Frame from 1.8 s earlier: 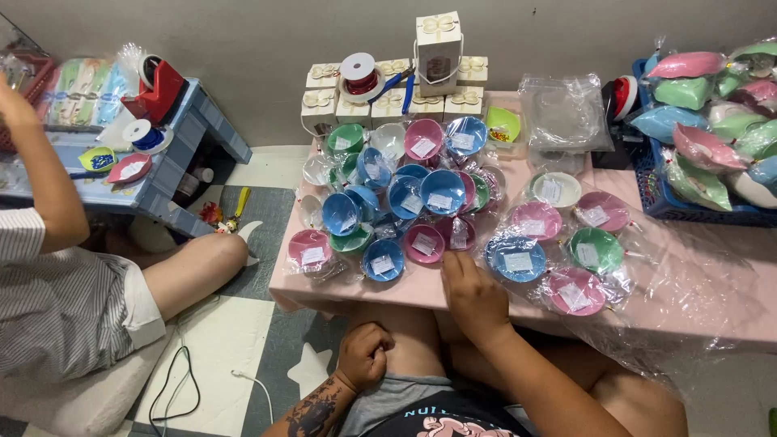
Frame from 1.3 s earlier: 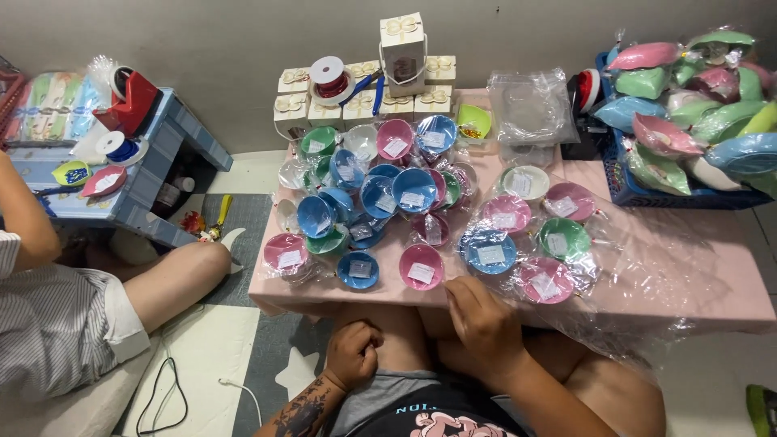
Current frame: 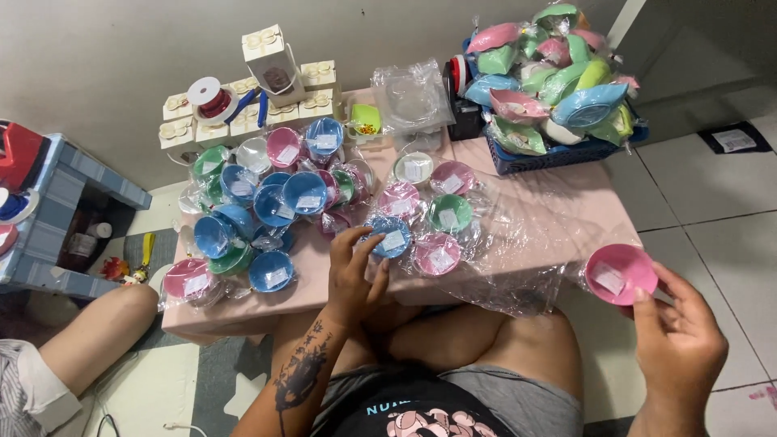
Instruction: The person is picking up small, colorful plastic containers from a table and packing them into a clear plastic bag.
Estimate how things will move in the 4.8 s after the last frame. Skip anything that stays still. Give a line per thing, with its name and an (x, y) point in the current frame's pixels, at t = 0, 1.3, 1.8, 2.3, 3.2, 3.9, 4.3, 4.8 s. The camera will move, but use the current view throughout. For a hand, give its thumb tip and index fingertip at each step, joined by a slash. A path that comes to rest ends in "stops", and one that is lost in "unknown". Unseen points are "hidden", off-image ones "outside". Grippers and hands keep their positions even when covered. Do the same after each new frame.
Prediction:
wrapped pink bowl: (620, 273) (495, 243) (471, 236) (462, 230) (438, 238) (419, 227) (420, 226) (413, 236)
left hand: (383, 258)/(381, 236) (457, 262)/(460, 223) (465, 254)/(464, 228) (471, 242)/(478, 231) (388, 260)/(377, 230) (389, 256)/(380, 230) (387, 248)/(380, 228) (386, 247)/(377, 226)
right hand: (639, 292)/(658, 267) (510, 254)/(509, 228) (480, 262)/(485, 223) (469, 249)/(485, 225) (471, 254)/(468, 241) (434, 244)/(432, 221) (435, 246)/(436, 225) (431, 243)/(417, 240)

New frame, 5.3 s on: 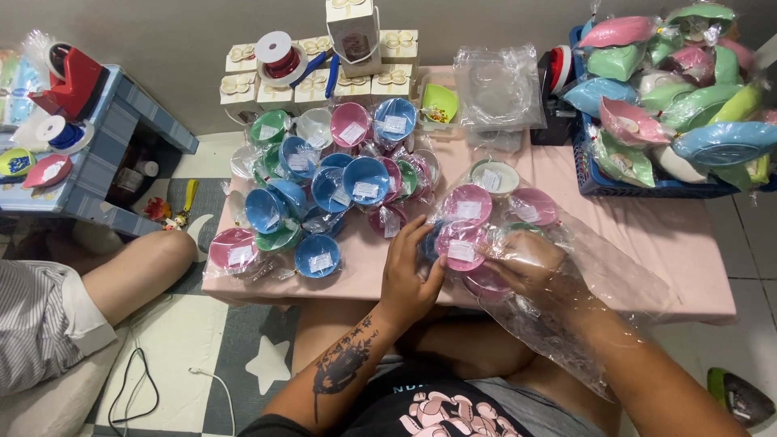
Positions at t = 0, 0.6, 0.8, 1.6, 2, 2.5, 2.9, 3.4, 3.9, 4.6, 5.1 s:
wrapped pink bowl: (463, 245) (458, 245) (450, 245) (447, 245) (452, 250) stops
wrapped blue bowl: (317, 256) (317, 256) (317, 256) (317, 256) (317, 256) (317, 256) (317, 256) (317, 256) (332, 283) outside (652, 431)
large clear plastic bag: (549, 272) (547, 275) (542, 272) (539, 273) (539, 273) (542, 278) (540, 280) (538, 290) stops
left hand: (444, 257)/(432, 227) (441, 254)/(430, 223) (444, 255)/(427, 221) (442, 254)/(433, 218) (459, 268)/(462, 229) (455, 262)/(462, 229) (425, 301)/(431, 273) (341, 308)/(321, 275) (327, 317)/(325, 299) outside (459, 322)/(470, 317)
right hand: (482, 256)/(480, 247) (487, 263)/(485, 244) (473, 263)/(474, 234) (487, 293)/(473, 256) (478, 296)/(462, 261) (538, 287)/(512, 256) (592, 319)/(586, 302) (620, 403)/(598, 386) (559, 413)/(536, 408) outside outside

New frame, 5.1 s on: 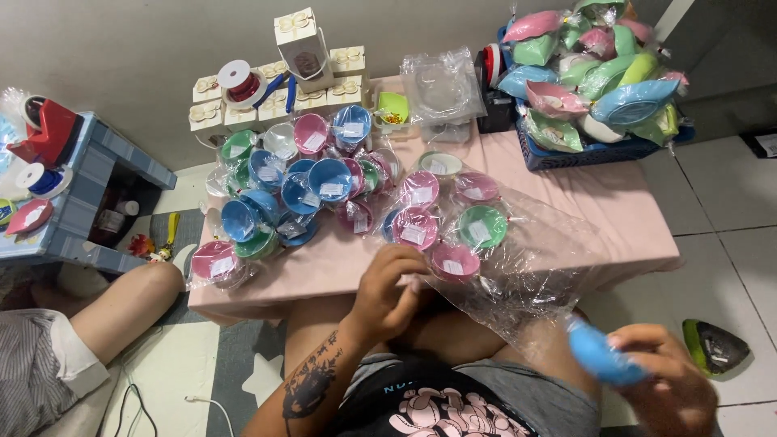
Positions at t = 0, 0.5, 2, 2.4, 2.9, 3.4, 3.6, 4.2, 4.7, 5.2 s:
wrapped blue bowl: (602, 353) (529, 271) (428, 189) (420, 186) (425, 187) (427, 188) (428, 190) (431, 193) (425, 190) (425, 190)
wrapped blue bowl: (297, 228) (297, 228) (297, 228) (297, 228) (297, 228) (297, 228) (297, 228) (297, 228) (324, 238) (359, 251)
left hand: (418, 279)/(428, 274) (429, 232)/(414, 196) (421, 205)/(414, 172) (417, 201)/(416, 171) (424, 203)/(427, 175) (435, 201)/(429, 166) (434, 202)/(427, 169) (433, 203)/(427, 175) (332, 219)/(321, 198) (297, 226)/(308, 229)
right hand: (638, 381)/(623, 367) (563, 303)/(535, 282) (445, 217)/(426, 209) (449, 231)/(436, 203) (450, 224)/(441, 199) (454, 225)/(444, 195) (451, 225)/(446, 196) (453, 226)/(443, 188) (534, 269)/(520, 241) (578, 284)/(556, 273)

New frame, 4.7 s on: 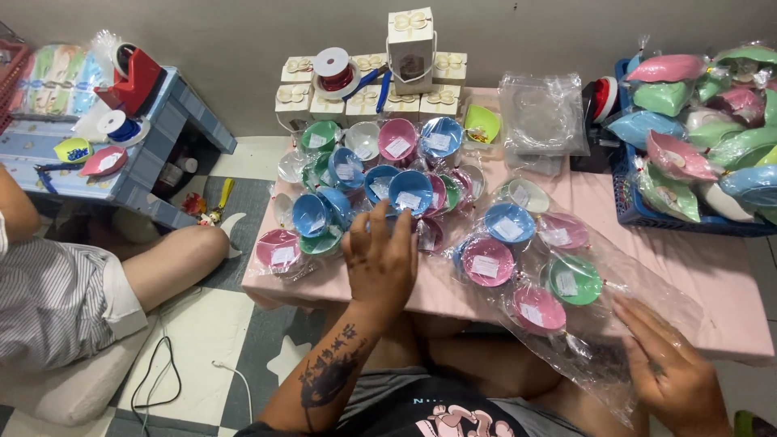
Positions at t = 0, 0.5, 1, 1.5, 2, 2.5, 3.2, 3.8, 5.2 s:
wrapped blue bowl: (415, 252) (452, 280) (502, 318) (635, 399) (688, 385) (712, 388) (578, 272) (583, 248) (563, 219)
large clear plastic bag: (580, 299) (580, 299) (580, 299) (580, 299) (580, 299) (597, 295) (576, 291) (584, 294) (591, 291)
left hand: (411, 234)/(406, 211) (372, 232)/(382, 237) (475, 303)/(470, 299) (603, 417)/(596, 399) outside/(651, 428) (554, 245)/(565, 227) (530, 205)/(516, 180) (545, 215)/(529, 195) (562, 228)/(557, 193)
right hand: (627, 341)/(617, 308) (682, 375)/(655, 355) (567, 423)/(566, 402) (584, 410)/(622, 408) (644, 406)/(698, 401) (733, 425)/(729, 401) (605, 313)/(592, 278) (591, 283)/(594, 259) (560, 234)/(579, 240)

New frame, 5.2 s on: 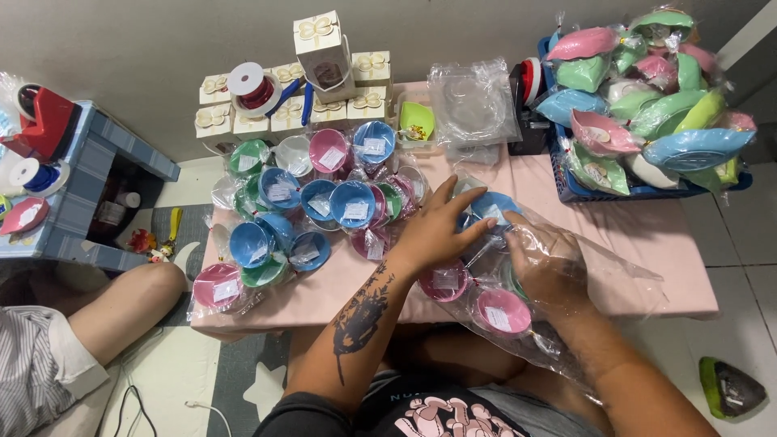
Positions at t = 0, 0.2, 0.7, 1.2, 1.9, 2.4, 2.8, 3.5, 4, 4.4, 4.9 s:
wrapped blue bowl: (494, 214) (489, 209) (481, 201) (475, 196) (472, 196) (473, 196) (480, 196) (471, 192) (476, 191) (477, 186) (473, 184)
large clear plastic bag: (538, 277) (537, 276) (537, 270) (537, 260) (538, 259) (538, 258) (539, 257) (538, 251) stops
left hand: (492, 224)/(486, 189) (494, 227)/(479, 182) (488, 209)/(455, 172) (486, 206)/(453, 172) (489, 212)/(451, 168) (484, 205)/(455, 172) (479, 205)/(462, 170) (481, 197)/(454, 165) (486, 206)/(455, 163) (489, 204)/(455, 167) (473, 184)/(474, 166)
right hand: (495, 228)/(513, 232) (504, 240)/(502, 216) (504, 244)/(495, 212) (504, 246)/(497, 222) (496, 256)/(490, 224) (484, 244)/(476, 197) (494, 251)/(483, 215) (481, 214)/(478, 202) (486, 225)/(481, 192) (492, 223)/(480, 190) (482, 225)/(472, 196)

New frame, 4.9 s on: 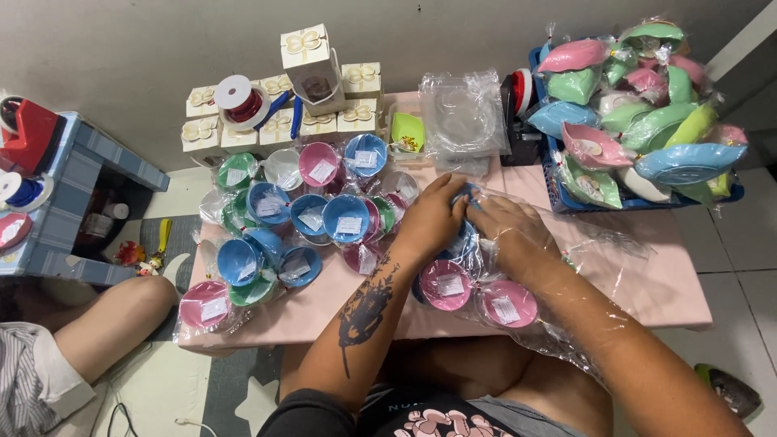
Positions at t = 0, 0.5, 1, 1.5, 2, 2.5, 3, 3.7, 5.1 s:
wrapped green bowl: (554, 279) (554, 279) (554, 279) (554, 279) (554, 279) (580, 300) (576, 311) (524, 277) (526, 286)
large clear plastic bag: (537, 265) (538, 265) (536, 270) (538, 271) (533, 269) (536, 278) (531, 281) stops
left hand: (465, 198)/(466, 180) (469, 197)/(473, 194) (476, 214)/(454, 186) (471, 216)/(449, 182) (464, 215)/(465, 191) (469, 217)/(462, 186) (446, 317)/(453, 291) (460, 318)/(456, 288) (474, 283)/(461, 236)
right hand: (474, 240)/(464, 210) (495, 249)/(474, 211) (481, 242)/(478, 220) (490, 246)/(473, 220) (496, 242)/(468, 213) (570, 280)/(575, 242) (579, 293)/(580, 270) (533, 253)/(533, 237) (521, 261)/(520, 250)

